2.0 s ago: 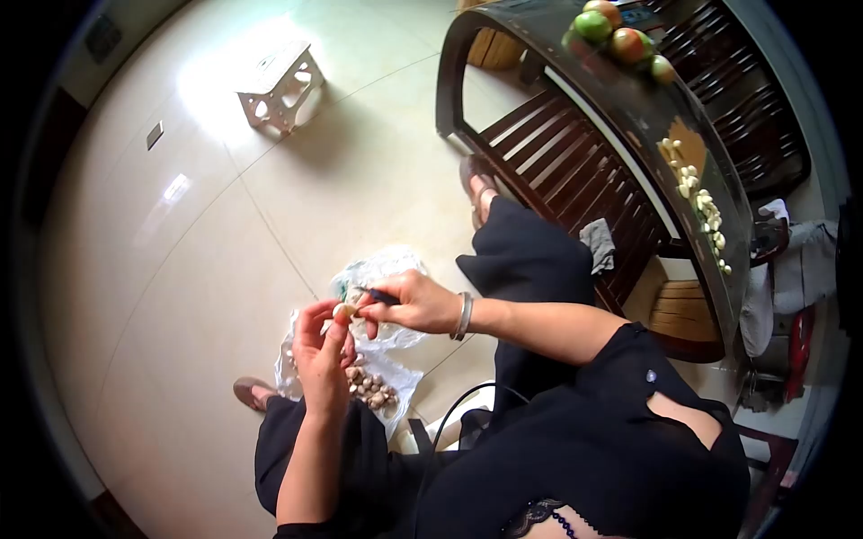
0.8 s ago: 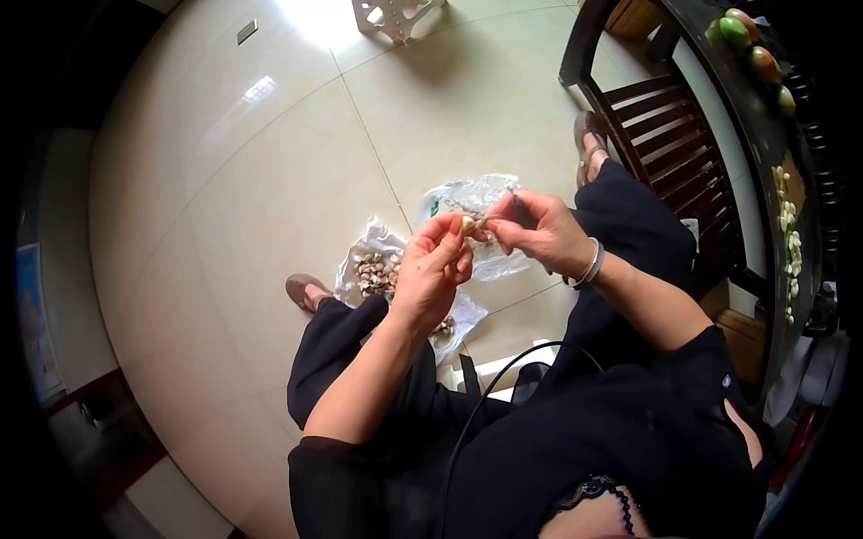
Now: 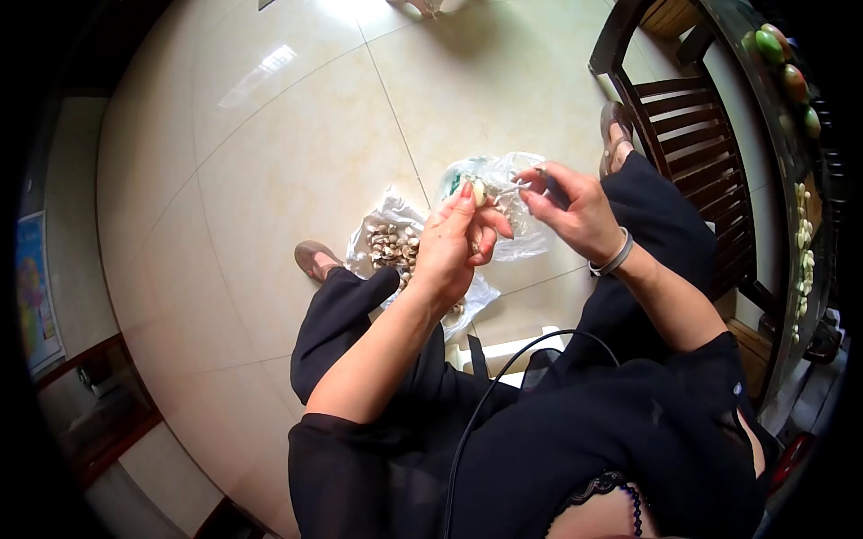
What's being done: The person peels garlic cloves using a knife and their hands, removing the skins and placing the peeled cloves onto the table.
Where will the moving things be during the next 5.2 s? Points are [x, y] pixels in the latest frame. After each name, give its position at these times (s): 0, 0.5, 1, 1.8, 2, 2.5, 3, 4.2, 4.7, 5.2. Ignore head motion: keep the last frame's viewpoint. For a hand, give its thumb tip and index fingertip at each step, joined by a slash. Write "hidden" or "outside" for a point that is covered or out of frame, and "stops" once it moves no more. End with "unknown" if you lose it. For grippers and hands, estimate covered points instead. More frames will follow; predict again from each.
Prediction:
small dark-handled knife: [552, 186] [541, 197] [543, 199] [532, 205] [534, 202] [534, 201] [520, 205] [516, 206] [533, 203] [541, 199]
garlic clove: [477, 193] [502, 204] [505, 206] [499, 206] [498, 210] [494, 212] [494, 212] [495, 204] [500, 209] [503, 221]
left hand: [466, 188]/[494, 200] [494, 195]/[512, 208] [496, 200]/[511, 208] [489, 201]/[509, 214] [490, 199]/[509, 218] [485, 207]/[504, 222] [488, 205]/[504, 222] [487, 203]/[504, 216] [488, 202]/[507, 213] [495, 212]/[507, 230]
right hand: [527, 196]/[527, 180] [518, 209]/[527, 202] [524, 210]/[533, 205] [510, 218]/[523, 203] [518, 210]/[522, 202] [517, 209]/[524, 196] [508, 222]/[528, 206] [503, 223]/[531, 209] [507, 224]/[517, 197] [520, 210]/[518, 210]

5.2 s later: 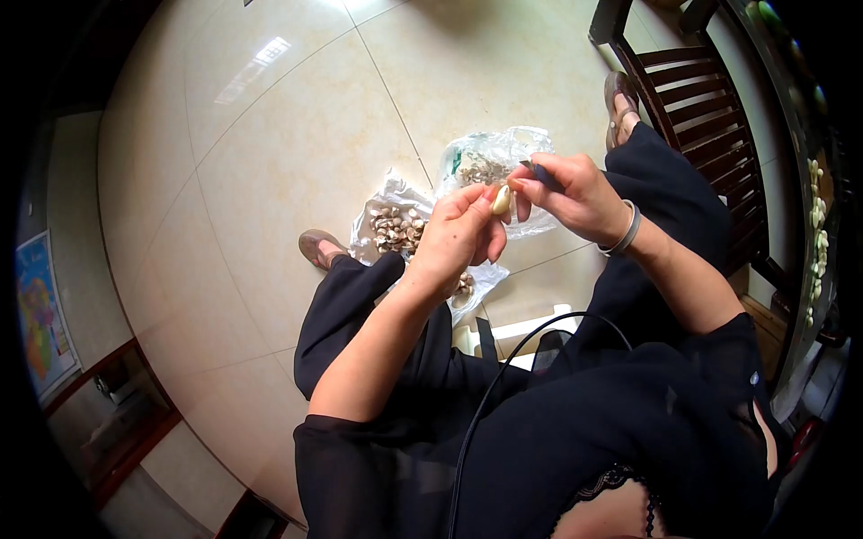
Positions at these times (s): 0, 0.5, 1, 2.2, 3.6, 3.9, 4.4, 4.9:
small dark-handled knife: [542, 175] [537, 178] [536, 175] [549, 175] [533, 175] [550, 155] [530, 179] hidden
left hand: [493, 191]/[507, 210] [490, 187]/[500, 208] [488, 185]/[507, 202] [491, 185]/[499, 186] [496, 190]/[508, 200] [493, 195]/[506, 205] [487, 199]/[499, 209] [493, 198]/[501, 198]
right hand: [520, 189]/[518, 189] [516, 193]/[519, 189] [520, 190]/[528, 182] [514, 188]/[523, 172] [514, 180]/[524, 186] [524, 154]/[534, 182] [506, 194]/[515, 183] [820, 152]/[825, 155]

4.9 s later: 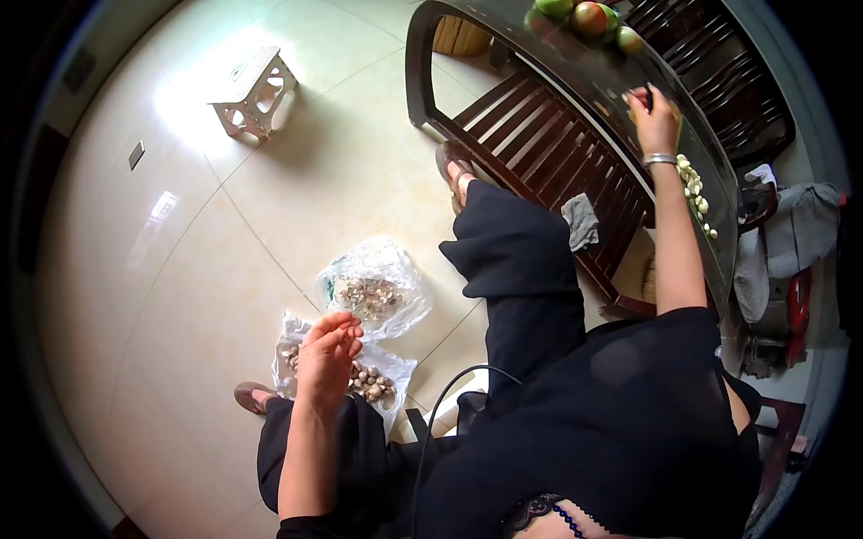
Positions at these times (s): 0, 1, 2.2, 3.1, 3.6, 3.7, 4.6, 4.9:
small dark-handled knife: [649, 98] [343, 302] [339, 315] [338, 305] [337, 325] [338, 313] [339, 301] [339, 303]
garlic clove: hidden [326, 314] [327, 320] [323, 311] [309, 313] [308, 311] [328, 314] [327, 312]
left hand: [340, 319]/[347, 316] [307, 316]/[321, 307] [316, 318]/[325, 325] [309, 316]/[324, 306] [308, 313]/[317, 308] [302, 312]/[312, 306] [320, 316]/[330, 306] [319, 315]/[332, 309]
right hand: [632, 94]/[639, 92] [336, 322]/[346, 305] [334, 334]/[354, 309] [332, 322]/[349, 301] [334, 341]/[351, 317] [333, 333]/[352, 309] [331, 317]/[354, 299] [331, 318]/[355, 301]

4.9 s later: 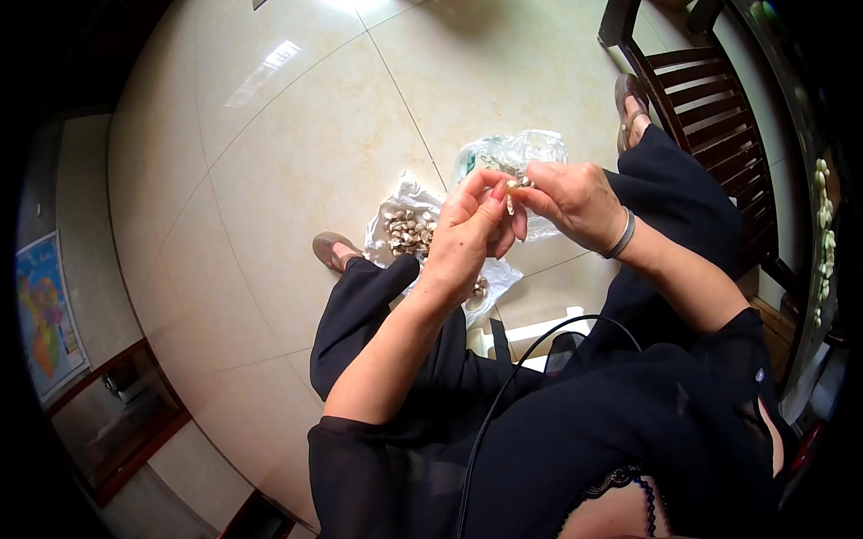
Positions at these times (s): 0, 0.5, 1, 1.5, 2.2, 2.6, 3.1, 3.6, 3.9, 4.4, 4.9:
small dark-handled knife: [529, 183] [527, 202] [535, 190] [540, 190] [534, 200] [533, 203] [535, 187] [540, 185] [530, 204] [543, 179] [544, 182]
garlic clove: [511, 187] [488, 181] [483, 181] [501, 195] [515, 209] [516, 207] [519, 195] [522, 187] [501, 175] [509, 182] [518, 189]
left hand: [504, 187]/[517, 186] [483, 179]/[492, 173] [478, 174]/[492, 173] [490, 179]/[501, 192] [511, 195]/[516, 202] [514, 196]/[515, 205] [511, 190]/[524, 196] [509, 185]/[526, 186] [485, 166]/[507, 180] [495, 173]/[514, 180] [510, 177]/[520, 191]
right hand: [517, 197]/[543, 189] [513, 218]/[542, 204] [523, 202]/[546, 192] [524, 211]/[541, 194] [522, 225]/[541, 200] [520, 227]/[544, 201] [525, 207]/[548, 193] [525, 199]/[559, 190] [517, 213]/[548, 198] [529, 204]/[563, 183] [525, 204]/[559, 183]

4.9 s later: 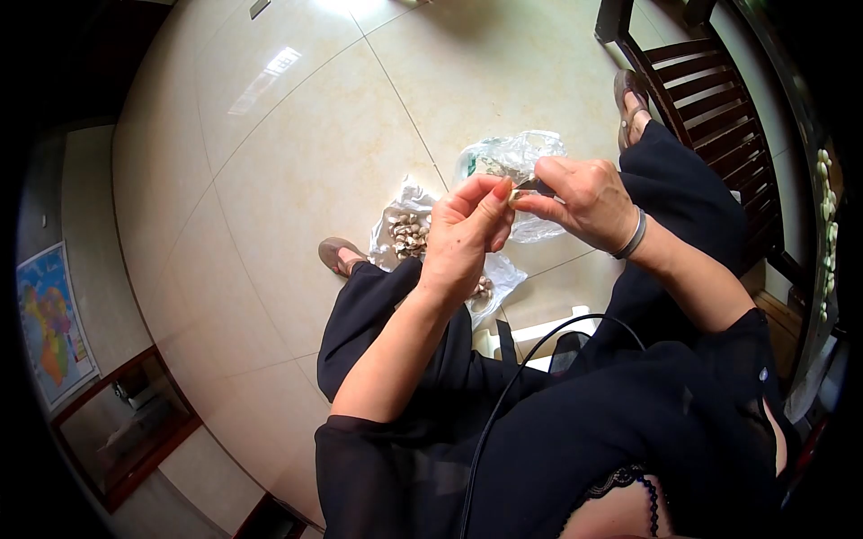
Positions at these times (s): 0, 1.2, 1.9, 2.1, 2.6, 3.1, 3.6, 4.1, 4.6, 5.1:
small dark-handled knife: [538, 186] [529, 201] [560, 177] [559, 177] [561, 170] [551, 176] [546, 179] [553, 170] [549, 178] [556, 176]
left hand: [503, 183]/[514, 196] [483, 179]/[501, 177] [492, 186]/[502, 173] [496, 188]/[503, 174] [496, 189]/[510, 185] [486, 184]/[496, 173] [509, 195]/[517, 188] [501, 190]/[507, 190] [509, 200]/[515, 193] [504, 187]/[515, 175]
right hand: [520, 208]/[554, 186] [517, 215]/[550, 198] [529, 193]/[522, 183] [533, 192]/[524, 184] [536, 192]/[531, 189] [527, 193]/[536, 187] [529, 182]/[541, 185] [527, 175]/[541, 187] [525, 183]/[536, 190] [523, 200]/[534, 187]

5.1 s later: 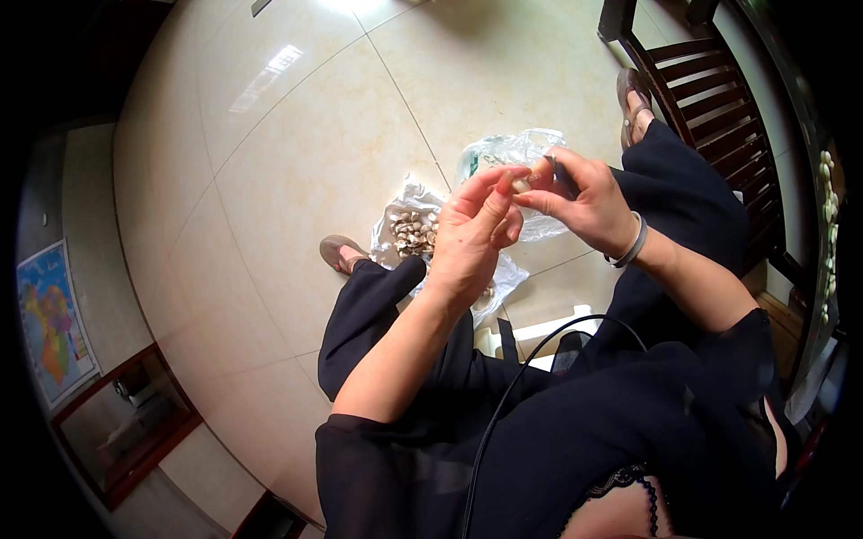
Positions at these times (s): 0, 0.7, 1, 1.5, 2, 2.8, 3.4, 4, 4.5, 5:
small dark-handled knife: [561, 174] [560, 184] [565, 178] [566, 163] [626, 123] hidden [551, 183] [564, 188] [563, 185] [546, 197]
garlic clove: [520, 185] [518, 202] [519, 198] [509, 185] [608, 103] hidden hidden hidden hidden hidden
left hand: [508, 184]/[520, 172] [506, 190]/[511, 190] [503, 185]/[508, 188] [492, 180]/[499, 178] [488, 188]/[494, 188] [500, 192]/[504, 205] [505, 214]/[509, 202] [513, 220]/[513, 188] [507, 217]/[514, 194] [513, 222]/[515, 197]
right hand: [528, 198]/[538, 184] [528, 209]/[534, 206] [531, 189]/[529, 201] [536, 170]/[536, 159] [608, 117]/[605, 92] unknown

